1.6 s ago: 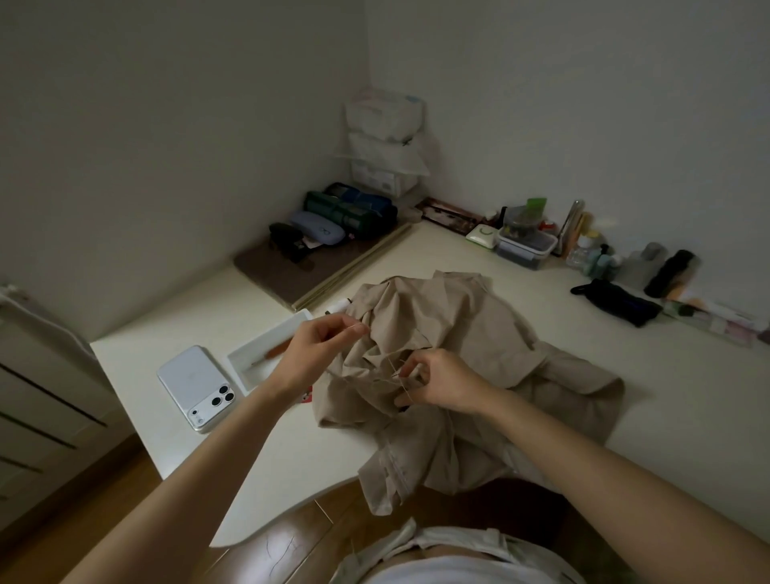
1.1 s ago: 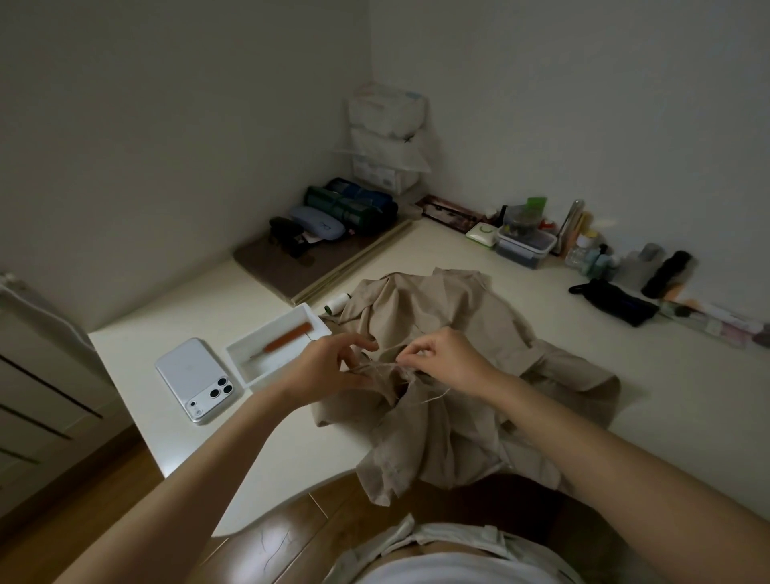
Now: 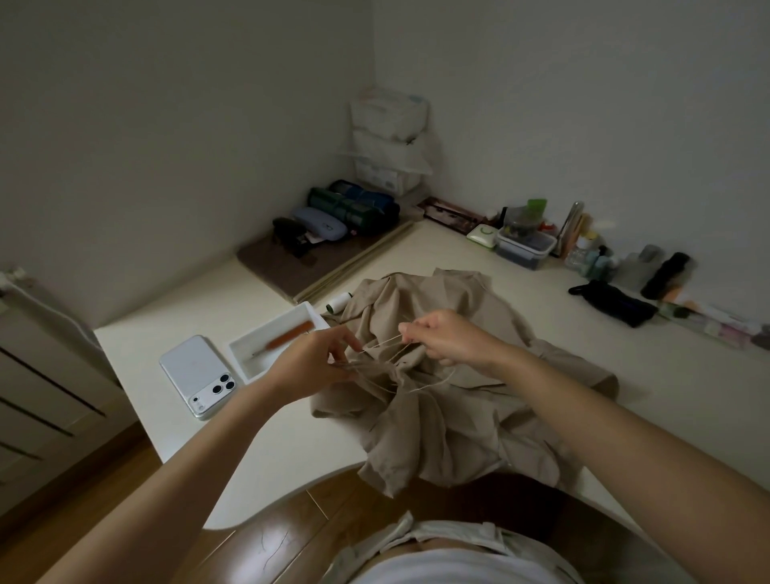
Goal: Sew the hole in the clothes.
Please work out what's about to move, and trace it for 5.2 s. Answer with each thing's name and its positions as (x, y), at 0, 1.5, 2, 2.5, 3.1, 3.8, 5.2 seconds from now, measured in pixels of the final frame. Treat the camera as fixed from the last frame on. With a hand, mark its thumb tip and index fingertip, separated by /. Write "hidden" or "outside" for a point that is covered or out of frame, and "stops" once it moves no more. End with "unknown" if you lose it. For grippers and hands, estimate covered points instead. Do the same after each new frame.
sewing needle with white thread: (401, 332) (381, 327) (453, 325) (368, 320) (458, 306) (383, 344) (382, 344)
left hand: (360, 372)/(363, 348) (314, 320)/(322, 316) (326, 314)/(332, 301) (369, 325)/(371, 312) (365, 348)/(370, 336) (375, 348)/(377, 328) (365, 332)/(366, 336)
right hand: (400, 323)/(398, 343) (378, 324)/(378, 332) (444, 336)/(446, 346) (365, 326)/(363, 334) (441, 310)/(453, 323) (378, 351)/(381, 356) (386, 346)/(385, 358)

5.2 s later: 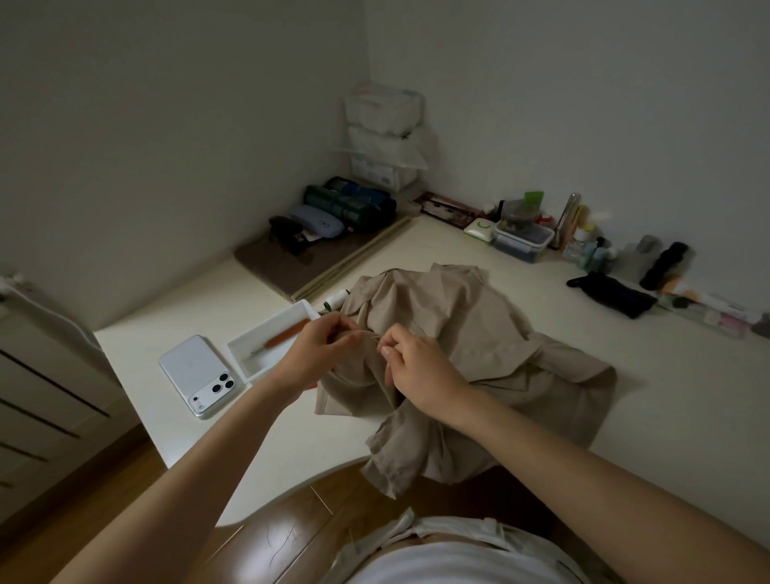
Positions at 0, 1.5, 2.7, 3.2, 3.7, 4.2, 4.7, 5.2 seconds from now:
sewing needle with white thread: (378, 341) (373, 329) (342, 302) (361, 323) (360, 321) (369, 331) (407, 276) (448, 319)
left hand: (360, 329)/(361, 333) (370, 328)/(370, 330) (349, 316)/(353, 322) (364, 328)/(368, 333) (358, 325)/(363, 330) (375, 344)/(379, 348) (370, 366)/(377, 345) (329, 297)/(334, 309)
right hand: (381, 342)/(381, 354) (378, 342)/(371, 339) (388, 383)/(391, 388) (408, 285)/(401, 310) (429, 356)/(439, 333) (370, 330)/(366, 327) (404, 278)/(396, 281) (447, 315)/(439, 322)

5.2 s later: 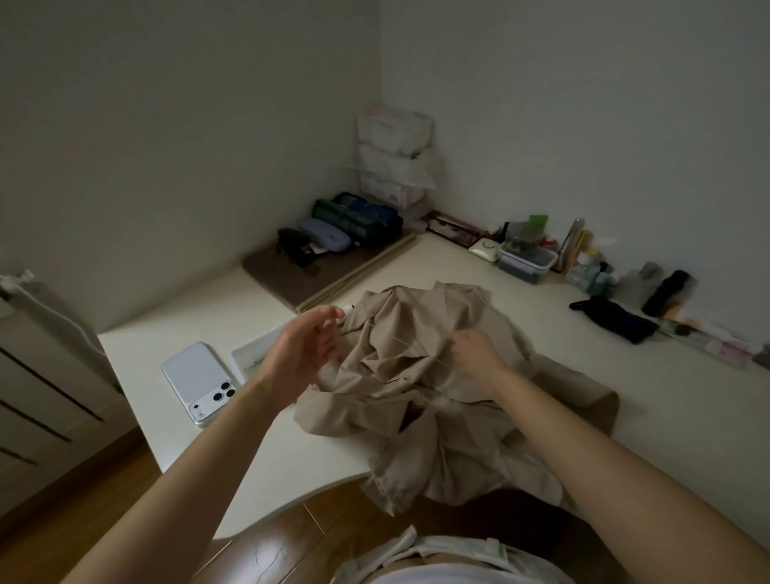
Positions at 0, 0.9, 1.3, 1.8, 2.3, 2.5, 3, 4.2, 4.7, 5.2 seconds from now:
sewing needle with white thread: (454, 336) (451, 350) (396, 329) (433, 319) (358, 331) (354, 328) (349, 329) (370, 371) (386, 357) (389, 355)
left hand: (338, 309)/(343, 322) (346, 329)/(361, 333) (370, 335)/(379, 337) (360, 337)/(370, 335) (346, 329)/(354, 321) (345, 328)/(351, 318) (343, 333)/(346, 331) (372, 375)/(372, 377) (375, 364)/(377, 368) (375, 353)/(372, 364)
right hand: (451, 332)/(444, 339) (449, 349)/(442, 358) (392, 327)/(384, 327) (408, 330)/(409, 343) (376, 349)/(381, 342) (356, 389)/(363, 385) (386, 372)/(395, 382) (429, 346)/(423, 351) (396, 350)/(385, 354) (400, 344)/(390, 354)

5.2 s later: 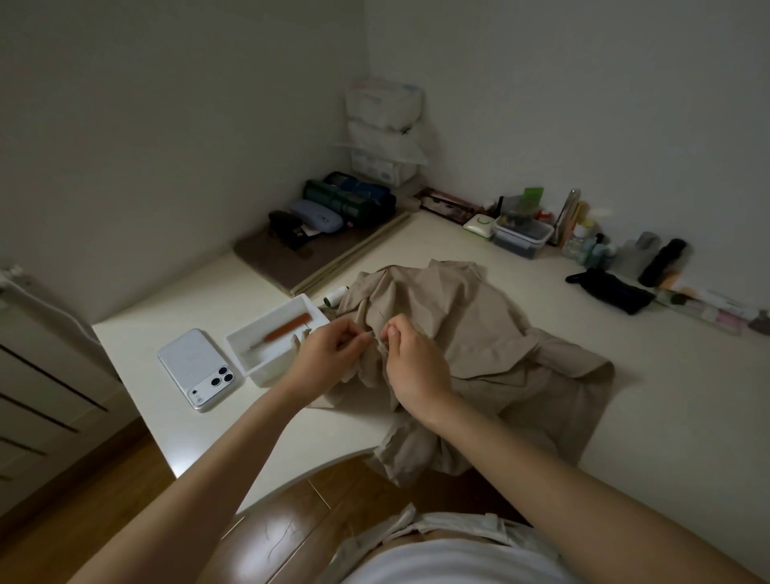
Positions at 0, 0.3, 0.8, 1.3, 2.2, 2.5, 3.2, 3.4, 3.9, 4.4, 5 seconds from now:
sewing needle with white thread: (383, 334) (389, 340) (379, 338) (381, 345) (381, 344) (381, 342) (378, 332) (372, 328) (375, 305) (428, 281) (401, 304)
left hand: (369, 333)/(366, 343) (372, 347)/(369, 353) (372, 344)/(371, 353) (363, 338)/(363, 343) (374, 339)/(379, 348) (374, 337)/(377, 351) (374, 328)/(377, 340) (369, 326)/(374, 338) (361, 329)/(364, 335) (381, 336)/(402, 348) (372, 306)/(384, 325)
right hand: (393, 322)/(384, 332) (400, 320)/(389, 333) (384, 332)/(374, 340) (386, 349)/(377, 349) (379, 352)/(369, 347) (379, 346)/(369, 343) (385, 335)/(377, 327) (382, 322)/(378, 302) (376, 302)/(371, 309) (430, 283)/(416, 292) (396, 302)/(382, 318)

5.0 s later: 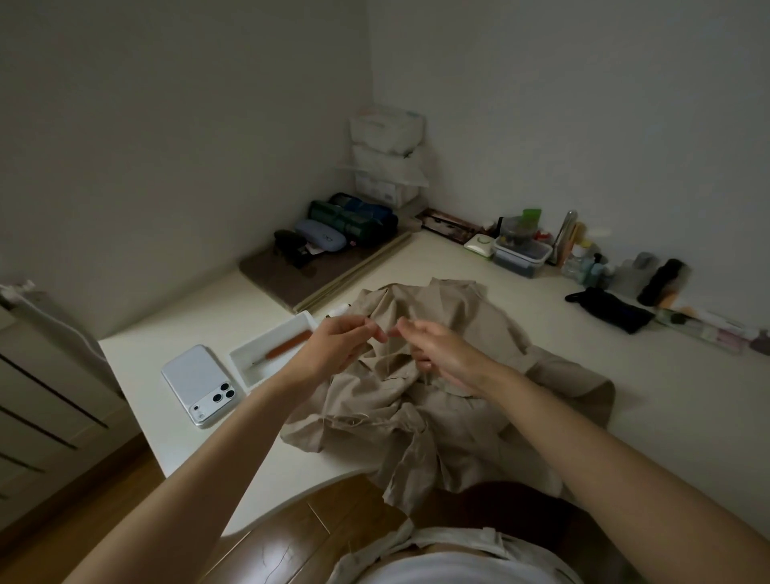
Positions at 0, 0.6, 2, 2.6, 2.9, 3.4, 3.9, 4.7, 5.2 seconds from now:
beige garment: (448, 385) (448, 385) (448, 385) (451, 389) (452, 390) (458, 392) (455, 382) (429, 334) (431, 333)
sewing needle with white thread: (401, 321) (413, 340) (383, 349) (459, 335) (456, 339) (384, 372) (428, 362) (421, 297) (390, 315)
left hand: (373, 324)/(384, 342) (356, 330)/(367, 351) (374, 341)/(375, 358) (366, 397)/(371, 392) (378, 407)/(377, 388) (356, 343)/(358, 349) (325, 298)/(332, 304) (351, 304)/(354, 315) (350, 295)/(360, 310)
right hand: (396, 319)/(382, 335) (404, 341)/(401, 343) (380, 342)/(378, 357) (434, 339)/(429, 351) (434, 341)/(430, 354) (370, 377)/(381, 373) (418, 369)/(418, 379) (424, 309)/(419, 296) (388, 314)/(387, 326)

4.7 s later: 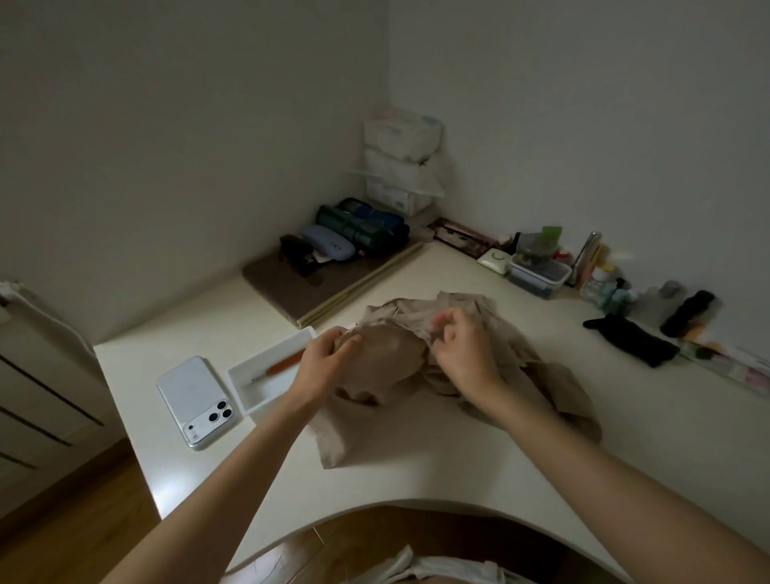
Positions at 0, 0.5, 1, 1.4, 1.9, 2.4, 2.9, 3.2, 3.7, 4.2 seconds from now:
sewing needle with white thread: (436, 325) (401, 343) (433, 343) (437, 336) (446, 297) (482, 345) (420, 389) (446, 380) (480, 395) (496, 394)
left hand: (360, 331)/(363, 341) (360, 322)/(370, 338) (350, 340)/(355, 351) (337, 381)/(341, 372) (465, 372)/(479, 364) (344, 289)/(357, 306) (355, 399)/(352, 379) (338, 393)/(336, 388) (342, 399)/(322, 414) (314, 417)/(312, 431)
right hand: (438, 338)/(433, 324) (399, 342)/(397, 354) (428, 343)/(432, 351) (432, 335)/(434, 342) (453, 289)/(440, 307) (477, 345)/(466, 363) (405, 407)/(412, 390) (440, 387)/(451, 397) (477, 402)/(485, 414) (491, 402)/(496, 416)

